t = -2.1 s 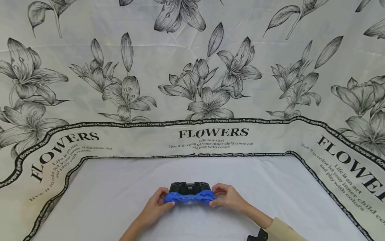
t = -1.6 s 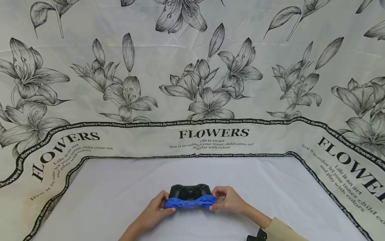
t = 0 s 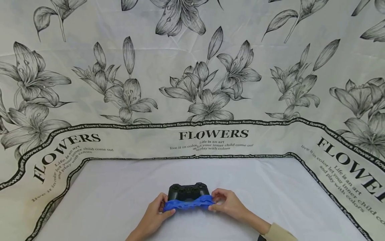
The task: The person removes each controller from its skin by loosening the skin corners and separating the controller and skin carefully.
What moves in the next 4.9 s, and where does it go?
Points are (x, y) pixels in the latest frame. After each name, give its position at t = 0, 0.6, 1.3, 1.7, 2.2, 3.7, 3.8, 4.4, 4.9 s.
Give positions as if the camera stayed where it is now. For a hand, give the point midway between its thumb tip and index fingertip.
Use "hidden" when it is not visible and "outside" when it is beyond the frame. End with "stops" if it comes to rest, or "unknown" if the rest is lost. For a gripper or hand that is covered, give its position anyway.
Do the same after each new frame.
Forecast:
right hand: (215, 202) (215, 205) (214, 207) (213, 205) (213, 206) (210, 204) (210, 206) (212, 208) (210, 210)

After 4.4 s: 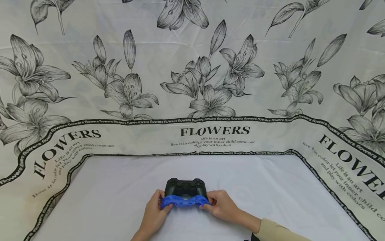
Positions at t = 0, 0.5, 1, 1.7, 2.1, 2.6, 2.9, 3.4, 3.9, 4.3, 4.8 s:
blue silicone controller skin: (185, 201) (185, 202) (185, 205) (185, 207) (185, 209) (186, 212) (187, 212) (187, 212) (190, 208) stops
left hand: (175, 200) (175, 202) (175, 204) (173, 207) (173, 208) (174, 210) (176, 210) (179, 210) (183, 208) stops
right hand: (214, 205) (212, 206) (211, 208) (213, 210) (214, 212) (216, 213) (215, 212) (214, 212) (217, 207) (216, 203) (211, 197)

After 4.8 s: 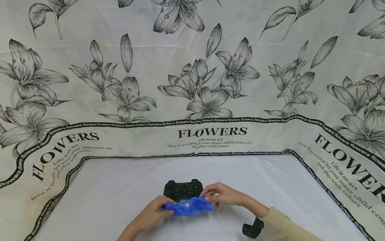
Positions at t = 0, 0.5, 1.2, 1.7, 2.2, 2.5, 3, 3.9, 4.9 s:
blue silicone controller skin: (189, 207) (188, 203) (189, 203) (189, 202) (190, 200) (191, 199) (192, 201) (192, 211) (193, 211)
left hand: (182, 207) (181, 204) (186, 201) (185, 199) (189, 195) (189, 197) (187, 204) (176, 211) (188, 210)
right hand: (209, 198) (207, 193) (204, 196) (205, 193) (208, 193) (208, 189) (212, 186) (215, 192) (212, 200)

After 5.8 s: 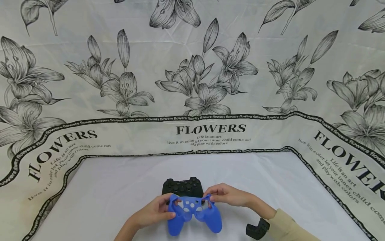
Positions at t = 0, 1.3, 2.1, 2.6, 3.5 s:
blue silicone controller skin: (193, 210) (188, 207) (196, 203) (209, 199) (229, 186)
left hand: (185, 208) (179, 198) (182, 199) (195, 195) (216, 181)
right hand: (212, 198) (212, 198) (220, 195) (232, 188) (250, 178)

